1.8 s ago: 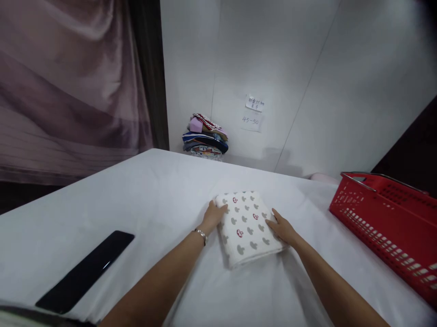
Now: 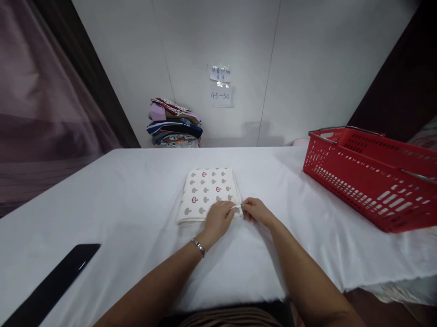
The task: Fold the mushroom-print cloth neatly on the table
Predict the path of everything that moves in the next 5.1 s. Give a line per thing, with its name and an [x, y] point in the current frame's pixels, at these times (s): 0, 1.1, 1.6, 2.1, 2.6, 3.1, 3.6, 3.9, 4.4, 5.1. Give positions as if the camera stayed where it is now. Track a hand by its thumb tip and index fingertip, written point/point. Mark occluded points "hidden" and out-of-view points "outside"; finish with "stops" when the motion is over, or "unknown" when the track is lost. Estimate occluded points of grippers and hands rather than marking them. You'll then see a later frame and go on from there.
white mushroom-print cloth: [210, 193] [210, 196] [207, 195] [208, 195] [207, 195] [211, 196] [212, 196] [212, 196] [210, 195] [196, 187]
left hand: [235, 210]/[238, 208] [184, 222]/[190, 214] [186, 223]/[186, 216] [198, 210]/[195, 196] [200, 208]/[195, 195] [205, 191]/[198, 182] [206, 180]/[198, 172] [204, 181]/[198, 174] [196, 188]/[187, 187] [207, 197]/[205, 188]
right hand: [241, 207]/[243, 209] [236, 209]/[234, 211] [234, 210]/[233, 214] [233, 208]/[232, 213] [208, 201]/[210, 189] [209, 185]/[214, 175] [216, 182]/[222, 174] [216, 182]/[222, 174] [226, 189]/[230, 179] [238, 188]/[239, 181]

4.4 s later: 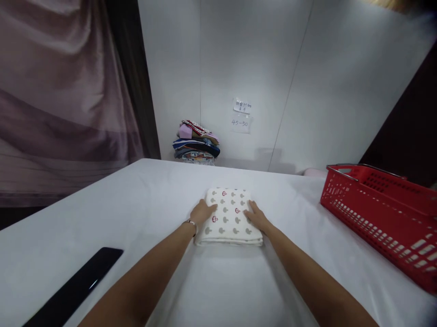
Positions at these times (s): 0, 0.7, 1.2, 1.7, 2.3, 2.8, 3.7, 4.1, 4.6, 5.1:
white mushroom-print cloth: [229, 214] [219, 204] [221, 203] [217, 203] [217, 203] [218, 203] stops
left hand: [217, 206]/[207, 203] [230, 216]/[226, 207] [241, 228]/[236, 215] [249, 204]/[245, 198] [250, 196]/[244, 194] [247, 196]/[249, 192] [246, 198]/[244, 191] [242, 218]/[239, 209] [243, 227]/[240, 211] [241, 216]/[239, 214]
right hand: [245, 210]/[249, 201] [257, 211]/[258, 204] [257, 209]/[256, 204] [250, 201]/[251, 191] [250, 200]/[251, 192] [251, 200]/[251, 191] [254, 197]/[253, 189] [245, 201]/[242, 195] [250, 200]/[248, 193] [255, 197]/[251, 196]

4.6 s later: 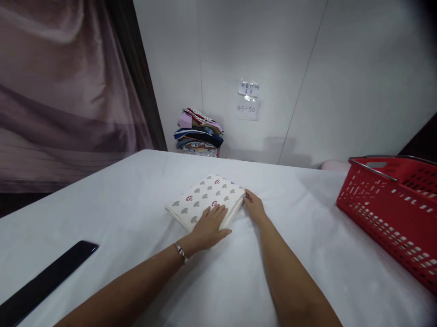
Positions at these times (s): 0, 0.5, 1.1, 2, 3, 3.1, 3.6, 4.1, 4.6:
left hand: [230, 230]/[229, 210] [228, 218]/[226, 214] [225, 215]/[228, 215] [225, 215]/[227, 216] [225, 210]/[230, 202] [226, 210]/[231, 202] [227, 210]/[232, 204] [220, 212]/[220, 201] [220, 212]/[221, 202]
right hand: [245, 198]/[244, 189] [249, 195]/[245, 193] [245, 202]/[240, 200] [241, 197]/[242, 203] [240, 198]/[241, 202] [239, 198]/[240, 203] [237, 198]/[241, 204] [234, 200]/[239, 207] [232, 206]/[238, 210]

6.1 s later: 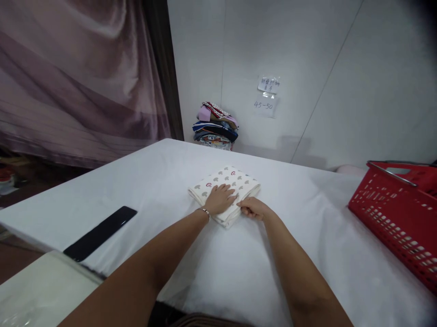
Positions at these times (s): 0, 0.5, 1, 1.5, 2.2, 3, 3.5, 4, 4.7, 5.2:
white mushroom-print cloth: [225, 193] [224, 191] [223, 192] [224, 192] [221, 192] [221, 191] [222, 194] [221, 191] [221, 207] [225, 207]
left hand: [235, 198]/[235, 192] [237, 200]/[239, 194] [237, 201]/[240, 193] [238, 200]/[242, 196] [237, 200]/[241, 195] [231, 213]/[234, 214] [209, 195]/[209, 187] [204, 188]/[204, 186] [204, 205]/[204, 195] [220, 193]/[216, 183]
right hand: [237, 204]/[244, 209] [247, 197]/[249, 200] [258, 187]/[258, 182] [261, 188]/[257, 185] [236, 185]/[241, 179] [226, 189]/[231, 183] [220, 193]/[226, 187] [210, 211]/[214, 199] [239, 236]/[232, 218] [226, 207]/[232, 196]

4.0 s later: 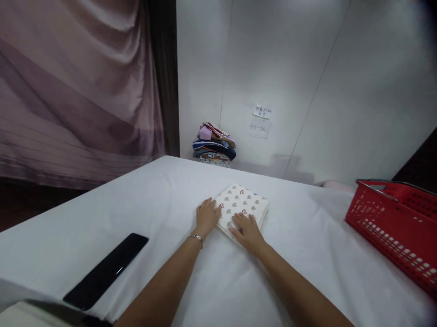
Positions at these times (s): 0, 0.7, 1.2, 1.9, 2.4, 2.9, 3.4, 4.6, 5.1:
white mushroom-print cloth: [238, 211] [241, 227] [241, 227] [242, 227] [242, 227] [249, 234] [256, 237] [253, 236] [252, 236]
left hand: [220, 208]/[218, 205] [225, 226]/[221, 216] [234, 213]/[229, 202] [234, 213]/[229, 203] [233, 212]/[228, 203] [233, 230]/[224, 220] [238, 222]/[237, 211] [245, 223]/[244, 212] [244, 223]/[243, 212]
right hand: [231, 232]/[231, 219] [265, 257]/[254, 238] [244, 227]/[246, 214] [244, 209]/[246, 204] [268, 241]/[271, 227] [281, 235]/[283, 220] [252, 259]/[249, 237] [258, 261]/[257, 234] [288, 239]/[284, 228]

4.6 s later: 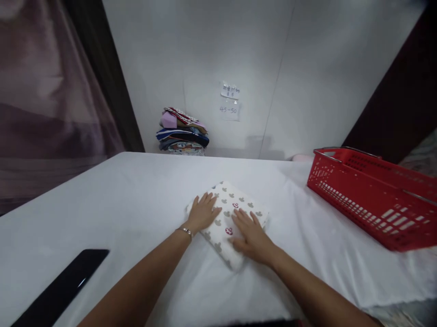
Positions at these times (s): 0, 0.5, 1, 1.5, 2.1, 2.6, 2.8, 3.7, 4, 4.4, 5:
left hand: [220, 208]/[218, 198] [219, 208]/[218, 198] [262, 213]/[258, 210] [264, 212]/[264, 214] [265, 208]/[264, 209] [267, 213]/[267, 212] [269, 225]/[268, 221] [216, 205]/[212, 199] [202, 198]/[198, 203] [204, 197]/[198, 203] [215, 204]/[212, 195]
right hand: [232, 240]/[231, 216] [259, 214]/[257, 204] [268, 213]/[269, 217] [270, 210]/[271, 213] [273, 209]/[270, 209] unknown

